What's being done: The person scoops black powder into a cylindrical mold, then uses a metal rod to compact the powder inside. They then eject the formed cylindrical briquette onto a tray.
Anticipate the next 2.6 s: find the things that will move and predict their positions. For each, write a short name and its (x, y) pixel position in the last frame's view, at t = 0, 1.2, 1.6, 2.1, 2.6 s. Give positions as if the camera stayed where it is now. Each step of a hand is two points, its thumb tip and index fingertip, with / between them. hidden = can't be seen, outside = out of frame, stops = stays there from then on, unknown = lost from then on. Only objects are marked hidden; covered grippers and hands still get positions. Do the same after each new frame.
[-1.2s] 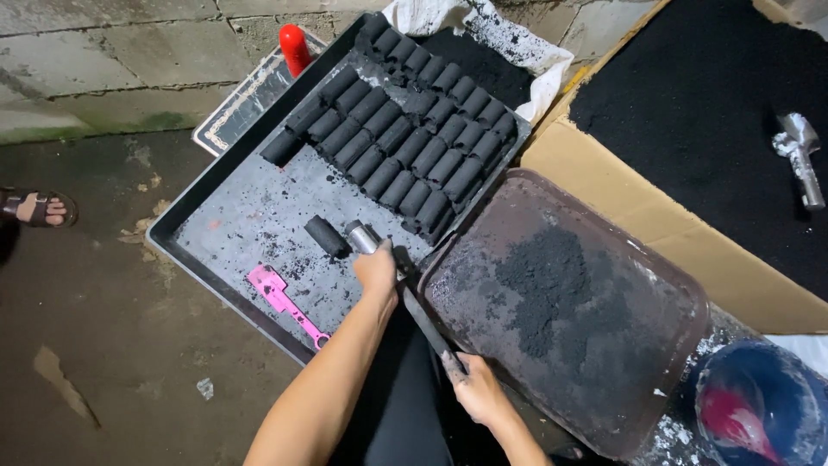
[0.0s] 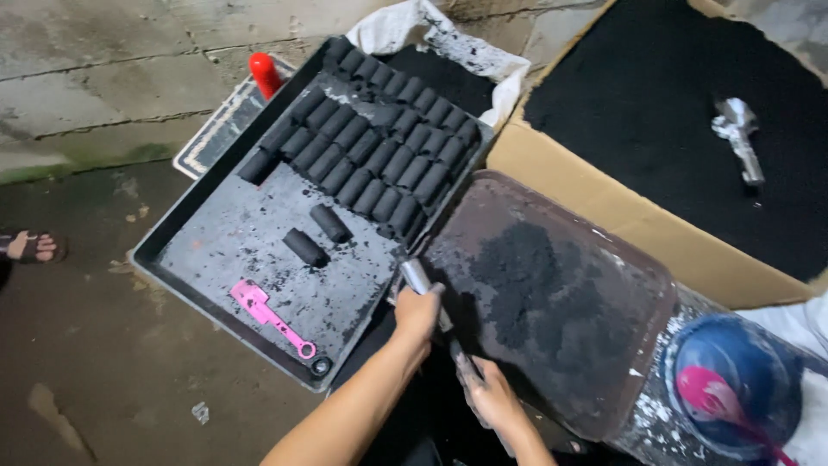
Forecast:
silver cylindrical mold: (417, 278) (606, 331) (621, 349) (608, 363) (608, 363)
dark metal rod: (454, 346) (653, 366) (651, 350) (641, 357) (628, 350)
left hand: (441, 289)/(435, 291) (617, 351)/(592, 334) (625, 362)/(602, 345) (539, 358)/(541, 349) (300, 296)/(270, 262)
right hand: (460, 352)/(456, 375) (650, 399)/(640, 405) (644, 417)/(640, 405) (613, 411)/(632, 414) (548, 390)/(568, 381)

